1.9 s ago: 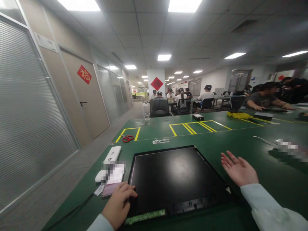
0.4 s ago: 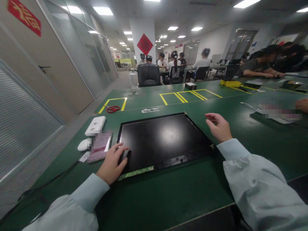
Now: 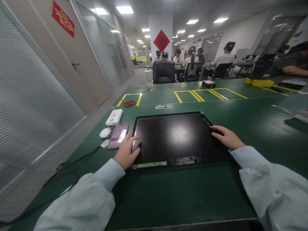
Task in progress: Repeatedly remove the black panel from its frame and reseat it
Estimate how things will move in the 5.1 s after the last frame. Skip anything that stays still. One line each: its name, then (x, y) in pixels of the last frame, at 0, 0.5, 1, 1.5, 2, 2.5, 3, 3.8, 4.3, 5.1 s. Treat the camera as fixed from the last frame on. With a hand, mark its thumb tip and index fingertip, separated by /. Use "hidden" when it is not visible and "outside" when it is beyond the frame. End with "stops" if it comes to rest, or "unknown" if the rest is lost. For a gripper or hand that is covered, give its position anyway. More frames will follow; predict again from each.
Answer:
left hand: (137, 148)/(138, 139) (131, 150)/(137, 140) (132, 144)/(127, 134) (134, 142)/(130, 133) (133, 139)/(128, 131) (138, 139)/(137, 135) (140, 143)/(140, 134) (138, 143)/(138, 132) unknown

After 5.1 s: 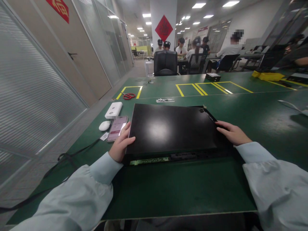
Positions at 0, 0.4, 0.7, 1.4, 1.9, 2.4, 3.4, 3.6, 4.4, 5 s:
black flat panel: (172, 128) (171, 124) (173, 123) (183, 121) (228, 106) (251, 111) (226, 108) (223, 108) (178, 119) (168, 122)
left hand: (135, 138)/(137, 128) (133, 138)/(135, 124) (128, 133)/(131, 120) (135, 134)/(141, 127) (141, 141)/(142, 130) (145, 148)/(149, 144) (145, 146)/(148, 143) (145, 143)/(146, 138) (131, 131)/(132, 122) (126, 132)/(126, 119)
right hand: (216, 128)/(213, 125) (215, 125)/(214, 124) (228, 120)/(219, 119) (238, 120)/(224, 111) (250, 120)/(259, 115) (258, 124)/(276, 122) unknown

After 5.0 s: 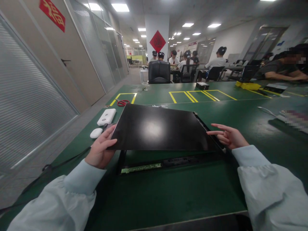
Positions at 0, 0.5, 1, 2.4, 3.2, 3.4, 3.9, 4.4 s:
black flat panel: (161, 128) (166, 130) (167, 132) (167, 134) stops
left hand: (119, 139)/(119, 125) (129, 144)/(125, 132) (130, 146)/(126, 134) (132, 144)/(127, 134) (132, 144)/(128, 133) (132, 145)/(128, 133) (133, 145)/(129, 132) (134, 148)/(129, 136)
right hand: (217, 128)/(212, 125) (219, 127)/(216, 126) (213, 129)/(213, 128) (213, 130)/(211, 130) stops

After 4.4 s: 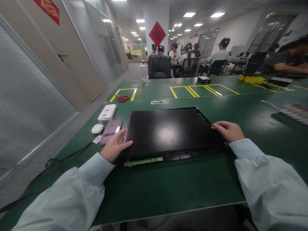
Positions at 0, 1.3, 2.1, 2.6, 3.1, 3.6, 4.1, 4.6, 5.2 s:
left hand: (135, 143)/(130, 131) (133, 141)/(129, 129) (133, 143)/(131, 133) (135, 145)/(132, 135) (135, 145)/(133, 132) (139, 151)/(140, 140) (143, 169)/(148, 145) (141, 159)/(147, 145) (130, 157)/(137, 149)
right hand: (213, 125)/(212, 127) (213, 126)/(211, 127) (213, 126)/(211, 128) (213, 126)/(212, 127) (214, 125)/(212, 127) (215, 125)/(212, 126) (207, 133)/(202, 127) stops

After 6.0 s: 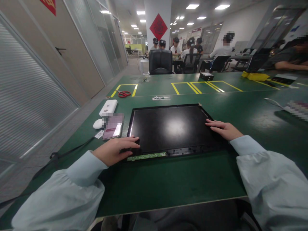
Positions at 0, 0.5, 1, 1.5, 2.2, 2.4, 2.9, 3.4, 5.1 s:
black flat panel: (170, 127) (170, 127) (170, 127) (170, 127) (171, 127) (171, 126) (169, 125) (169, 124) (172, 121)
left hand: (131, 152)/(139, 148) (133, 150)/(139, 141) (133, 140)/(133, 129) (129, 139)/(134, 130) (129, 139)/(134, 129) (131, 135)/(132, 125) (130, 133)/(126, 125) (135, 131)/(133, 125) (137, 134)/(137, 122)
right hand: (209, 128)/(204, 125) (210, 128)/(205, 125) (211, 128)/(207, 122) (211, 128)/(207, 122) (211, 128)/(208, 122) (212, 128)/(208, 122) (212, 127)/(208, 122) (212, 127)/(209, 122) (212, 122)/(209, 120)

